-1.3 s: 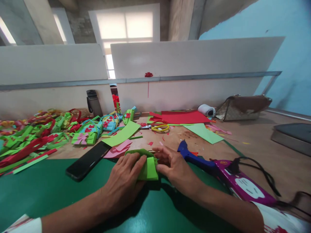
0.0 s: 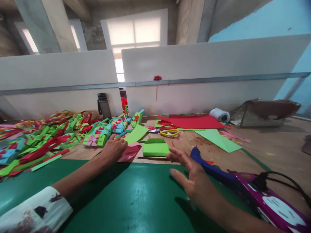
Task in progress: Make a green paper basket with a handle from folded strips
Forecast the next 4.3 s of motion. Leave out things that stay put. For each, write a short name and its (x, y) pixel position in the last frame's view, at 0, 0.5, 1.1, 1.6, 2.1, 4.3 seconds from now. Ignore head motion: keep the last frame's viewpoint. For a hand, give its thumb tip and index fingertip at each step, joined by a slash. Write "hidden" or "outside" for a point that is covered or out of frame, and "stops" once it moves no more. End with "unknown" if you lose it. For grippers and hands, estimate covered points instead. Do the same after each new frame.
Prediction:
lime green paper sheet: (136, 135) (151, 191) (161, 190) (152, 191) (148, 204) (148, 216)
small pink paper square: (131, 151) (139, 216) (127, 163) (138, 127) (139, 130) (139, 130)
left hand: (124, 144)/(125, 148) (127, 196)/(137, 196) (120, 163)/(130, 164) (138, 140)/(141, 130) (146, 230)/outside (118, 222)/outside
right hand: (172, 168)/(168, 150) (183, 184)/(177, 192) (184, 200)/(180, 210) (178, 200)/(179, 212) (171, 218)/(168, 226) (187, 226)/outside

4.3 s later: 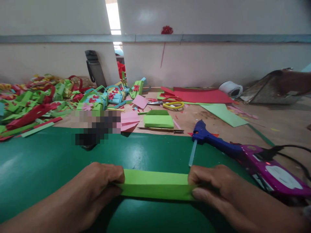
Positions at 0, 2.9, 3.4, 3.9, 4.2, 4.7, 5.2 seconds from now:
lime green paper sheet: (156, 184) (150, 186) (150, 187) (160, 184) (161, 185) (150, 186) (151, 187)
left hand: (122, 185)/(119, 197) (108, 182)/(105, 188) (104, 186)/(108, 190) (122, 187)/(132, 186) (148, 187)/(159, 182) (154, 210)/(180, 209) (154, 203)/(177, 202)

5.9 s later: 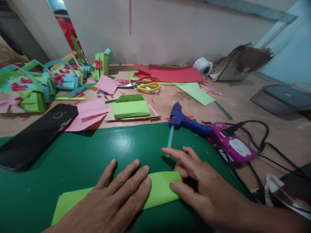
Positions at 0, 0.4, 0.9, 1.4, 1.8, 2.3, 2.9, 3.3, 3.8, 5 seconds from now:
lime green paper sheet: (121, 197) (123, 195) (123, 192) (127, 195) (125, 195) (123, 195) (123, 196) (123, 196) (122, 194) (127, 193)
left hand: (132, 205)/(152, 187) (130, 201)/(152, 188) (125, 192)/(149, 188) (131, 200)/(152, 193) (134, 210)/(148, 193) (137, 223)/(149, 194) (137, 221)/(152, 194) (137, 224)/(152, 193) outside/(155, 203) unknown
right hand: (175, 179)/(159, 152) (177, 177)/(164, 151) (173, 177)/(165, 149) (177, 182)/(165, 171) (178, 172)/(173, 174) (178, 176)/(171, 176) (176, 174)/(169, 179) (176, 174)/(169, 182) (177, 209)/(159, 199) (208, 212)/(182, 197)

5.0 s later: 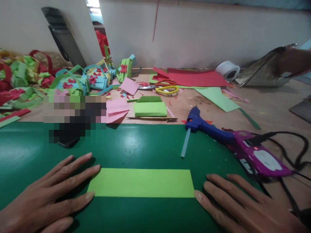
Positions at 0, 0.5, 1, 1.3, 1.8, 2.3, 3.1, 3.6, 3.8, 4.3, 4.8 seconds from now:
lime green paper sheet: (142, 183) (151, 187) (148, 173) (166, 165) (154, 149) (146, 131) (158, 147) (143, 132) (151, 129) (165, 144) (138, 133)
right hand: (223, 216)/(196, 198) (215, 211)/(184, 190) unknown

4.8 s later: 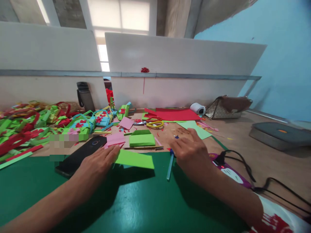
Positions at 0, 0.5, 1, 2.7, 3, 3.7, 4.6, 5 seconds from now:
lime green paper sheet: (130, 159) (132, 172) (135, 173) (135, 170) (136, 170) (127, 175) (137, 175) (138, 176)
blue hot glue gun: (175, 146) (177, 148) (180, 136) (179, 138) stops
metal utility knife: hidden hidden hidden (187, 162) (189, 170) (175, 170) (172, 167) (172, 166)
left hand: (104, 163)/(122, 150) (117, 178)/(129, 167) (121, 177)/(137, 165) (138, 181)/(145, 160) (137, 181)/(145, 161) (128, 181)/(136, 171) (138, 173)/(152, 164) (140, 172)/(153, 163)
right hand: (177, 143)/(170, 145) (186, 151)/(184, 151) (176, 141)/(176, 136) (206, 171)/(197, 173) (211, 178)/(199, 180) (190, 173)/(181, 172) (184, 167)/(177, 170) (186, 167)/(176, 168)

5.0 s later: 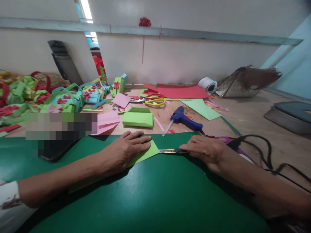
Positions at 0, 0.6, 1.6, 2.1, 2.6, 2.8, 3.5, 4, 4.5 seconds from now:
metal utility knife: (174, 151) (173, 156) (155, 159) (161, 155) (161, 157) (156, 159) (129, 173) (113, 182) (115, 194)
left hand: (137, 155)/(152, 146) (136, 155)/(152, 146) (141, 152)/(155, 145) (123, 159)/(141, 152) (121, 160)/(139, 152) (121, 159)/(140, 152) (121, 159)/(138, 152) (119, 160)/(139, 153) (119, 162)/(139, 154)
right hand: (192, 152)/(178, 153) (190, 154)/(180, 158) (176, 158)/(162, 161) (179, 153)/(165, 155) (181, 157)/(164, 158) (178, 158)/(161, 159) (153, 171)/(140, 179) (139, 178)/(130, 187) (144, 188)/(132, 195)

